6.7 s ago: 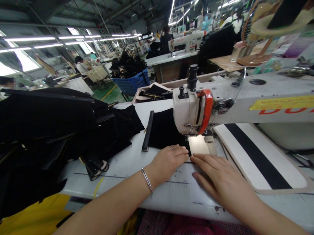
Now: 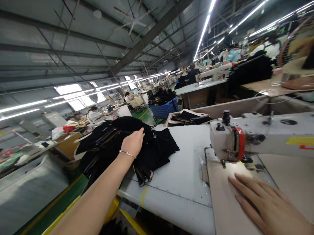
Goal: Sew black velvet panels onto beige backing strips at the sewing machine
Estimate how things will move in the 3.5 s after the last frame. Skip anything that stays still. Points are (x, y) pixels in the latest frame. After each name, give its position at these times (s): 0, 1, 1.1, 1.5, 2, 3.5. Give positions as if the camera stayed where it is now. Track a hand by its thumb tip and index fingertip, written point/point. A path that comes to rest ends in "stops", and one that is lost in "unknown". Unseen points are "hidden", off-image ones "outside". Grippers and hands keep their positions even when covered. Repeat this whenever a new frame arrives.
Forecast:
beige backing strip with black stripe: (236, 204) (246, 228) (248, 229) (258, 234) (261, 234) outside
black velvet panel: (141, 140) (190, 199) (185, 189) (206, 217) (215, 221) (220, 220)
left hand: (147, 138)/(148, 132) (202, 158)/(198, 158) (191, 145)/(189, 148) (219, 172)/(219, 171) (221, 167)/(223, 170) (221, 177)/(229, 173)
right hand: (236, 199)/(229, 179) (239, 190)/(228, 175) (239, 190)/(228, 175) (240, 189)/(229, 175) (235, 192)/(229, 173) (236, 190)/(229, 172)

